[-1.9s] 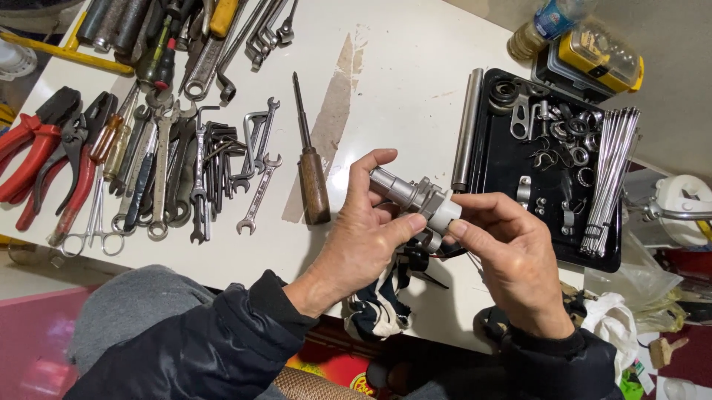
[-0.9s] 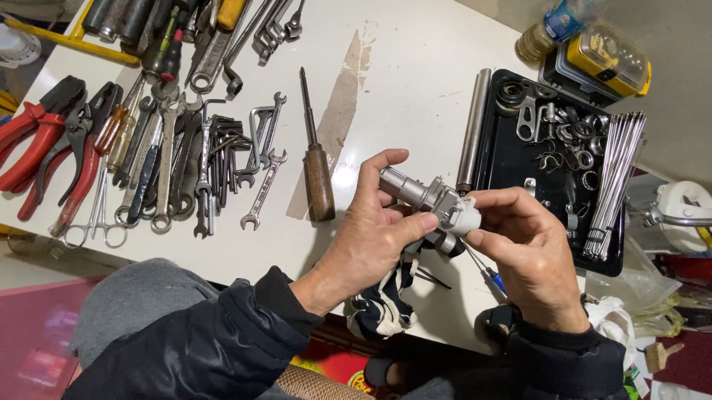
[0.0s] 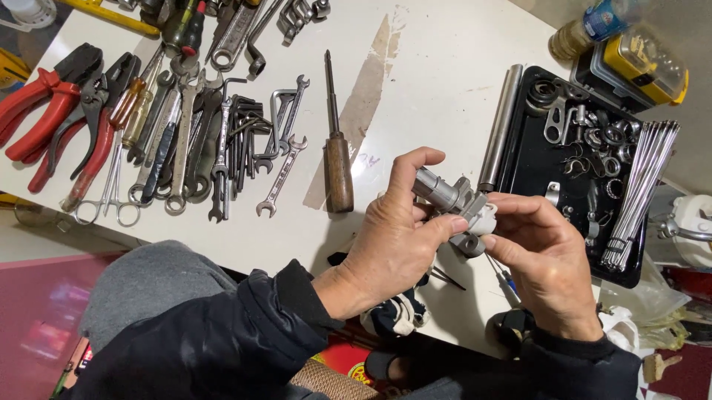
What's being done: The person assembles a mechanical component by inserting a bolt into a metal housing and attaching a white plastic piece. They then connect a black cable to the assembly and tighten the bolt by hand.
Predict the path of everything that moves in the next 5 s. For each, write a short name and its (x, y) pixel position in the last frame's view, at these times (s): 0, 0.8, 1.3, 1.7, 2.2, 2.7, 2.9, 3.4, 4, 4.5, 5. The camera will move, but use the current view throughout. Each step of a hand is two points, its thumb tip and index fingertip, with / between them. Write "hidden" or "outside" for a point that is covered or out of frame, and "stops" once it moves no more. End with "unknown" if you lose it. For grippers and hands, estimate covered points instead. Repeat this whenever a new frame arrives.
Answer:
silver metal lock housing: (452, 200) (450, 198) (446, 197) (443, 200) (447, 199) (439, 197) (436, 190) (446, 199) (405, 212) hidden hidden
white plastic switch piece with black cable: (482, 219) (487, 220) (484, 215) (480, 219) (480, 221) (494, 220) (488, 223) hidden hidden (507, 233) (511, 230)
silver bolt-like shaft: hidden hidden hidden hidden hidden (464, 215) (463, 210) (470, 221) (483, 206) (479, 217) (481, 219)
wooden-handled screwdriver: (336, 142) (336, 142) (336, 142) (336, 142) (336, 142) (336, 142) (336, 142) (336, 142) (336, 142) (353, 147) (348, 146)
left hand: (463, 222)/(446, 161) (464, 223)/(442, 166) (458, 220)/(435, 168) (456, 218)/(431, 170) (455, 222)/(438, 171) (455, 215)/(431, 158) (455, 208)/(427, 150) (462, 218)/(438, 154) (430, 218)/(404, 187) (463, 219)/(472, 202) (470, 225)/(477, 213)
right hand: (483, 241)/(493, 208) (488, 243)/(501, 214) (485, 238)/(496, 206) (484, 241)/(489, 211) (482, 245)/(489, 210) (505, 239)/(498, 192) (494, 223)/(487, 204) (473, 230)/(472, 235) (507, 227)/(505, 233) (508, 231)/(504, 227) (526, 240)/(516, 206)

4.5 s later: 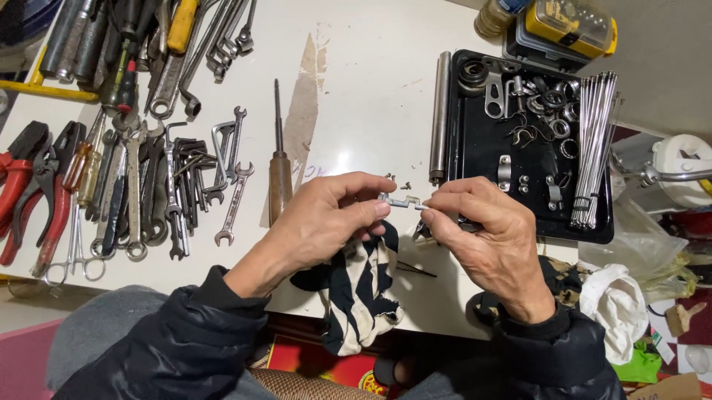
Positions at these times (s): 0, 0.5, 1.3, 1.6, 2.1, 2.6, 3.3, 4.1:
silver bolt-like shaft: (402, 203) (399, 205) (387, 209) (397, 214) stops
left hand: (388, 208)/(398, 190) (387, 212)/(396, 200) (380, 213)/(386, 201) (384, 212)/(392, 210) (385, 213)/(392, 202) (390, 209)/(391, 215) (394, 221)/(391, 222) (392, 226)/(392, 216)
right hand: (428, 211)/(424, 208) (447, 216)/(435, 186) (435, 224)/(430, 194) (432, 229)/(429, 197) (428, 231)/(421, 206) (429, 237)/(430, 202) (451, 219)/(443, 196) (441, 226)/(430, 204)

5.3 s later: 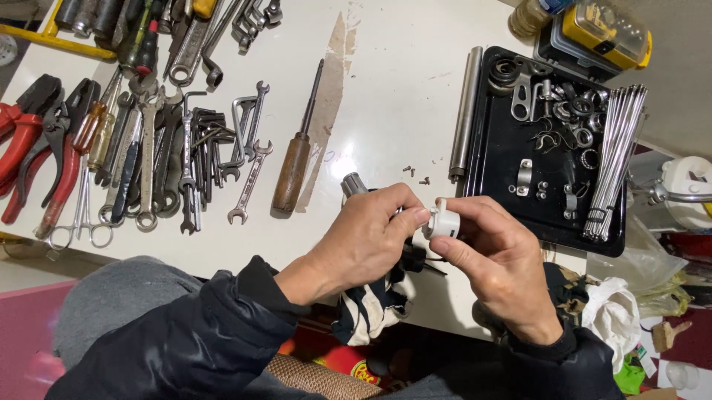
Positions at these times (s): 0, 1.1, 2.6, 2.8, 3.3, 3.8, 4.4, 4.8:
silver metal lock housing: (356, 189) (356, 189) (365, 199) (369, 200) (369, 199) (357, 182) (391, 205) (389, 203)
white plastic switch piece with black cable: (443, 223) (433, 230) (440, 216) (438, 218) (430, 222) (429, 227) (419, 223) (412, 220)
silver bolt-like shaft: (426, 214) hidden (408, 203) (409, 204) (404, 206) (401, 207) hidden hidden
left hand: (425, 210)/(416, 230) (422, 211)/(414, 231) (384, 195)/(339, 197) (387, 193)/(346, 194) (383, 188)/(358, 167) (363, 155)/(347, 137) (396, 177)/(375, 175) (396, 176)/(372, 172)
right hand: (434, 245)/(439, 205) (421, 245)/(442, 209) (432, 232)/(446, 200) (429, 233)/(445, 205) (421, 236)/(439, 212) (418, 240)/(442, 216) (411, 244)/(435, 212) (416, 237)/(430, 209)

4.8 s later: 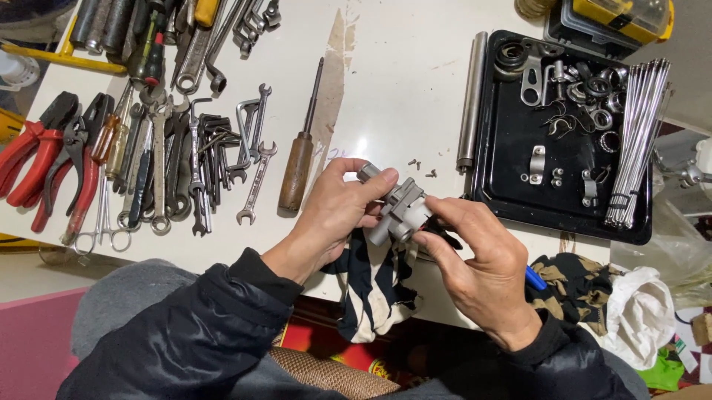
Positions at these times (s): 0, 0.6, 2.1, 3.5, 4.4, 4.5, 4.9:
silver metal lock housing: (389, 198) (393, 190) (431, 194) (397, 168) (362, 169) stops
white plastic switch piece with black cable: (414, 214) (420, 208) (430, 210) (396, 168) (372, 183) (373, 184) (380, 187)
left hand: (396, 170)/(373, 168) (400, 173)/(377, 161) (432, 206)/(430, 175) (400, 170)/(399, 138) (379, 191)/(372, 153) (384, 198)/(377, 156) (393, 204)/(383, 160)
right hand: (417, 231)/(430, 202) (429, 230)/(437, 205) (451, 218)/(437, 191) (484, 179)/(484, 175) (417, 166)/(421, 162) (413, 165)/(416, 162) (412, 157)/(415, 165)

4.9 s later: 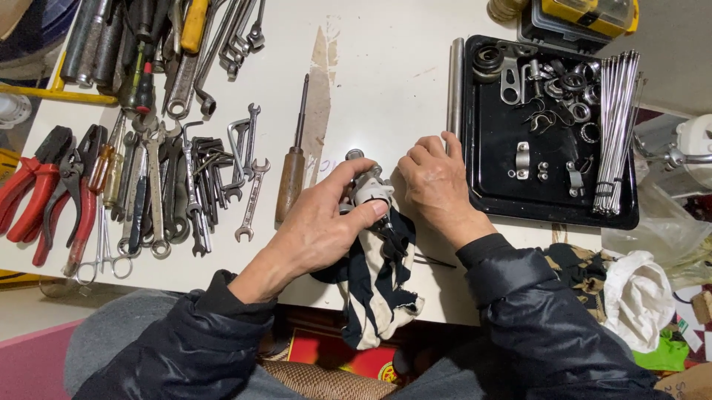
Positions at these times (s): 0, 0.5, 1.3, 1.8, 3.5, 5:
silver metal lock housing: (358, 176) (364, 167) (371, 166) (378, 172) hidden (417, 231)
white plastic switch piece with black cable: (373, 193) (379, 193) (388, 190) (392, 192) (433, 209) (435, 233)
left hand: (386, 208)/(373, 167) (393, 204)/(377, 158) (403, 204)/(385, 153) (404, 208)/(391, 159) (439, 221)/(416, 217) (456, 257)/(438, 212)
right hand: (403, 162)/(406, 169) (406, 161)/(401, 164) (408, 179)/(406, 188) (403, 179)/(409, 193) (464, 187)/(466, 193) (449, 221)/(444, 219)

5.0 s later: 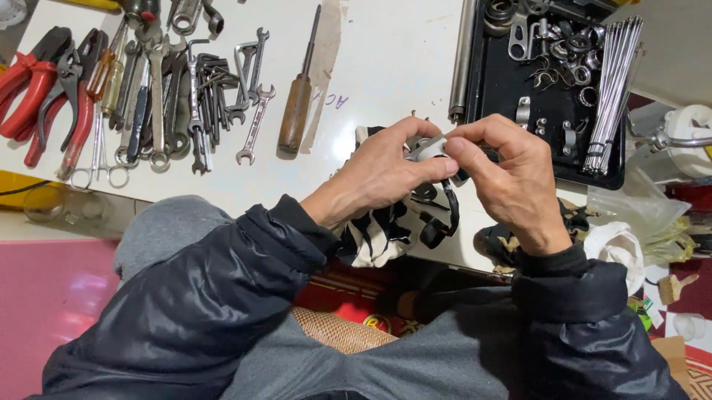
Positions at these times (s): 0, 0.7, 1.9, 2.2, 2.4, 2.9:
silver metal lock housing: (417, 150) (385, 132) (369, 135) (373, 135) (383, 139) (382, 143)
white plastic switch piece with black cable: (434, 152) (391, 106) (376, 106) (382, 111) (393, 117) (392, 123)
small dark screw: hidden (427, 121) (421, 107) (419, 102) (413, 109) (410, 118)
left hand: (454, 168)/(438, 137) (404, 94)/(385, 97) (387, 93)/(385, 103) (392, 82)/(393, 100) (402, 89)/(401, 101) (401, 94)/(401, 102)
right hand: (449, 137)/(444, 137) (444, 134)/(443, 133) (411, 105)/(415, 108) (418, 110)/(419, 103) (413, 117)/(413, 111) (409, 125)/(410, 119)

